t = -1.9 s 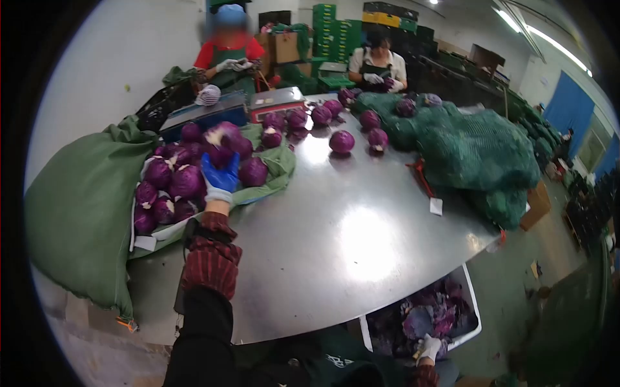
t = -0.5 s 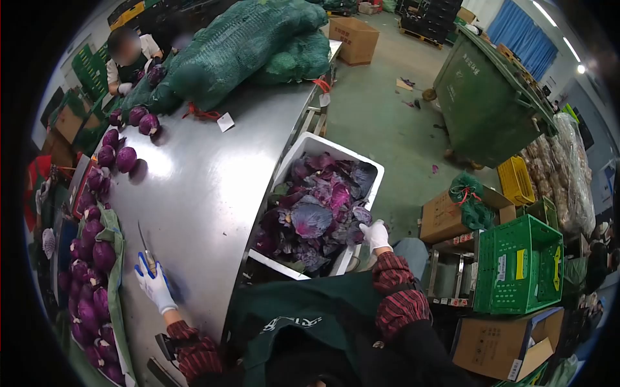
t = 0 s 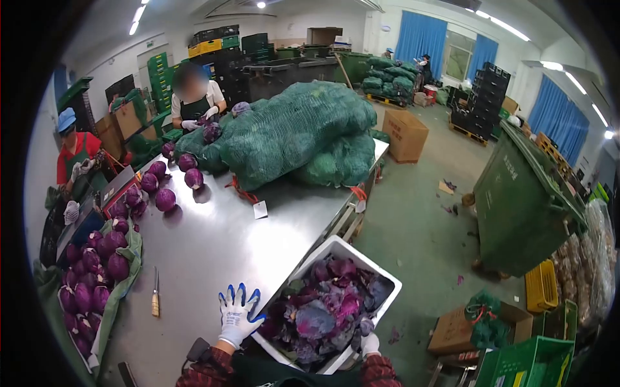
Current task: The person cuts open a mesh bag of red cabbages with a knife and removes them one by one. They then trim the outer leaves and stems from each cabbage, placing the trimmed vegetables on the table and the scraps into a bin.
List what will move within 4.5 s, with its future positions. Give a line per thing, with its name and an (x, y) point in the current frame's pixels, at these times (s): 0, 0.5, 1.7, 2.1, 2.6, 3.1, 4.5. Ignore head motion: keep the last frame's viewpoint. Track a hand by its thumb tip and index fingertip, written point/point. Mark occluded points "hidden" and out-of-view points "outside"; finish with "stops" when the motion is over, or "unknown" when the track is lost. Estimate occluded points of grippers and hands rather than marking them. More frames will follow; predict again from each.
wooden-handled knife: (156, 292) (156, 292) (156, 292) (156, 292) (156, 292) hidden (104, 314)
green mesh bag of red cabbages: (295, 128) (295, 128) (297, 137) (288, 148) (251, 196) (216, 251) (201, 245)
left hand: (263, 319)/(255, 294) (252, 264)/(244, 246) (253, 143)/(253, 141) (254, 171)/(250, 169) (191, 279)/(188, 286) (158, 320)/(157, 320) (116, 324)/(111, 314)
right hand: (358, 331)/(363, 335) (346, 314)/(361, 309) (365, 322)/(366, 325) (367, 309)/(368, 313) (321, 220)/(343, 214) (250, 242)/(271, 238) (145, 342)/(150, 312)

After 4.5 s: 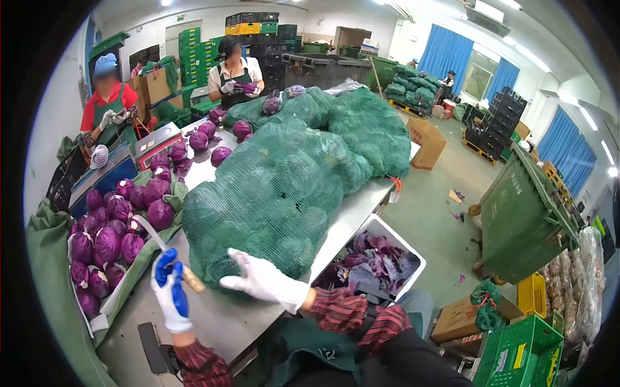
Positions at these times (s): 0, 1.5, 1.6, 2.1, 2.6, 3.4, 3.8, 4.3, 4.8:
wooden-handled knife: (167, 252) (282, 166) (270, 185) (239, 257) (238, 231) (231, 348) (211, 285) (213, 290) (241, 351)
green mesh bag of red cabbages: (276, 198) (256, 190) (258, 190) (261, 198) (260, 203) (253, 211) (245, 217) (244, 222) (255, 210)
left hand: (180, 265)/(174, 253) (194, 211)/(199, 195) (193, 208)/(198, 194) (193, 207)/(206, 191) (200, 204)/(203, 203) (177, 246)/(180, 248) (171, 272)/(172, 268) (183, 293)/(184, 293) (158, 255)/(162, 248)
right hand: (227, 282)/(235, 250) (269, 177)/(288, 160) (255, 197)/(277, 177) (242, 279)/(249, 245) (228, 258)/(237, 227) (234, 348)/(223, 324) (220, 316)/(213, 285) (222, 312)/(216, 285) (244, 361)/(241, 349)

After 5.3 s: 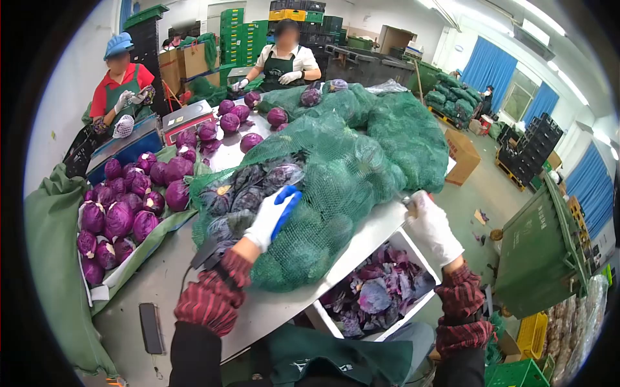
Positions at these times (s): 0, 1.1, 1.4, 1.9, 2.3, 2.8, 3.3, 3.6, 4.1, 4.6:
wooden-handled knife: (409, 204) (372, 130) (418, 131) (408, 156) (411, 154) (454, 204) (358, 209) (352, 192) (386, 213) (382, 277)
green mesh bag of red cabbages: (300, 198) (302, 183) (299, 182) (307, 184) (307, 186) (305, 192) (295, 194) (299, 180) (305, 192) (300, 199)
left hand: (298, 201)/(299, 198) (339, 232)/(341, 227) (339, 248)/(342, 239) (342, 254)/(346, 247) (343, 266)/(346, 261) (345, 271)/(345, 264) (318, 265)/(318, 245) (308, 232)/(308, 213) (333, 264)/(331, 248) (285, 287)/(282, 276)
right hand: (407, 210)/(413, 201) (381, 129)/(379, 127) (422, 132)/(422, 132) (417, 157)/(415, 158) (420, 160)/(421, 162) (455, 208)/(459, 210) (350, 218)/(363, 219) (348, 201)/(360, 203) (381, 228)/(390, 219) (382, 292)/(387, 290)

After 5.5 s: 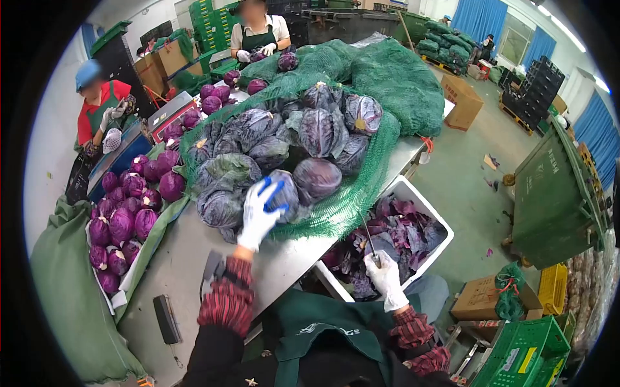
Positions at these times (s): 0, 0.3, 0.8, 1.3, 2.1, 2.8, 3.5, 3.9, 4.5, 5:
wooden-handled knife: (372, 247) (310, 189) (333, 181) (351, 243) (341, 240) (334, 243) (399, 244) (310, 218) (312, 222) (317, 229)
red cabbage with dusky outer leaves: (279, 193) (285, 201) (267, 212) (326, 243) (334, 235) (331, 244) (301, 242) (298, 243) (283, 251) (287, 254)
left hand: (284, 208)/(277, 181) (291, 216)/(271, 185) (251, 208)/(254, 189) (326, 243)/(314, 214) (331, 238)/(324, 212) (321, 243)/(316, 216) (291, 241)/(285, 220) (270, 239)/(270, 224) (290, 248)/(289, 223) (235, 202)/(227, 178)
right hand: (365, 257)/(367, 253) (308, 205)/(321, 199) (321, 198)/(339, 187) (350, 248)/(354, 244) (336, 257)/(348, 253) (330, 252)/(334, 251) (390, 249)/(399, 245) (292, 242)/(308, 220) (297, 247)/(300, 229) (300, 255)/(306, 231)

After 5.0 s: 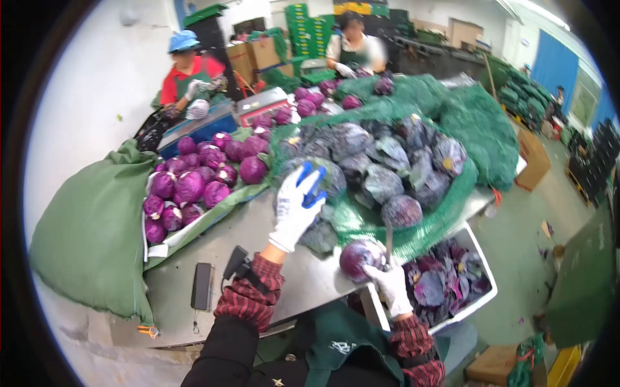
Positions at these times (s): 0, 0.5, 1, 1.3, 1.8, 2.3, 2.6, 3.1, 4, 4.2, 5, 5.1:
wooden-handled knife: (388, 249) (389, 256) (387, 250) (391, 266) (380, 261) (391, 267) (381, 248) (385, 246) (424, 260) (449, 267) (401, 252) (403, 264)
red cabbage with dusky outer leaves: (362, 261) (359, 265) (362, 254) (357, 248) (361, 251) (362, 251) (361, 252) (360, 255) (358, 260) (359, 260) (360, 263) (353, 265)
round blue-purple cabbage leaf: (300, 190) (278, 236) stops
left hand: (326, 202)/(325, 178) (363, 253)/(361, 238) (364, 246)/(367, 230) (357, 234)/(361, 226) (361, 235)/(364, 227) (362, 240)/(365, 228) (365, 245)/(366, 230) (358, 251)/(358, 235) (351, 259)/(352, 239) (357, 265)/(355, 240) (357, 275)/(355, 249) (342, 277)/(342, 250)
right hand: (367, 268)/(377, 248) (380, 277)/(384, 262) (380, 271)/(384, 259) (393, 279)/(392, 268) (381, 277)/(385, 266) (390, 279)/(395, 268) (381, 257)/(384, 255) (381, 255)/(384, 246) (430, 259)/(415, 264) (439, 270)/(449, 265) (400, 261)/(400, 262) (402, 265)/(404, 265)

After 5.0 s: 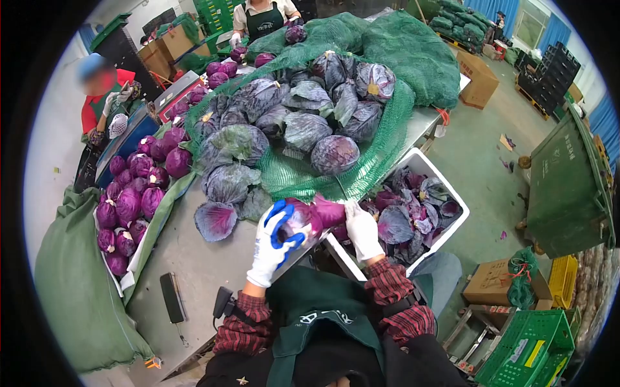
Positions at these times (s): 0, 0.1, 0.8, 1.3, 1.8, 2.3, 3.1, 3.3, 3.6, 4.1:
wooden-handled knife: (345, 196) (352, 209) (333, 201) (358, 212) (364, 226) (345, 195) (340, 200) (362, 193) (400, 201) (336, 200)
red cabbage with dusky outer leaves: (298, 223) (292, 228) (309, 212) (321, 198) (322, 197) (328, 203) (320, 209) (322, 210) (309, 209) (316, 208)
magenta cabbage leaf: (329, 211) (331, 218) (381, 202) (381, 202) (381, 202) (381, 202) (381, 202) hidden hidden hidden
left hand: (299, 237)/(288, 209) (284, 244)/(276, 215) (292, 219)/(289, 203) (315, 181)/(321, 173) (317, 177)/(325, 172) (327, 191)/(330, 180) (324, 208)/(315, 187) (319, 212)/(313, 190) (295, 205)/(293, 188) (312, 209)/(305, 183)
right hand: (345, 207)/(348, 207) (350, 211)/(354, 210) (314, 222)/(330, 196) (359, 219)/(359, 213) (366, 232)/(370, 220) (354, 197)/(359, 196) (338, 214)/(341, 203) (363, 199)/(360, 201) (389, 207)/(401, 203) (333, 217)/(333, 212)

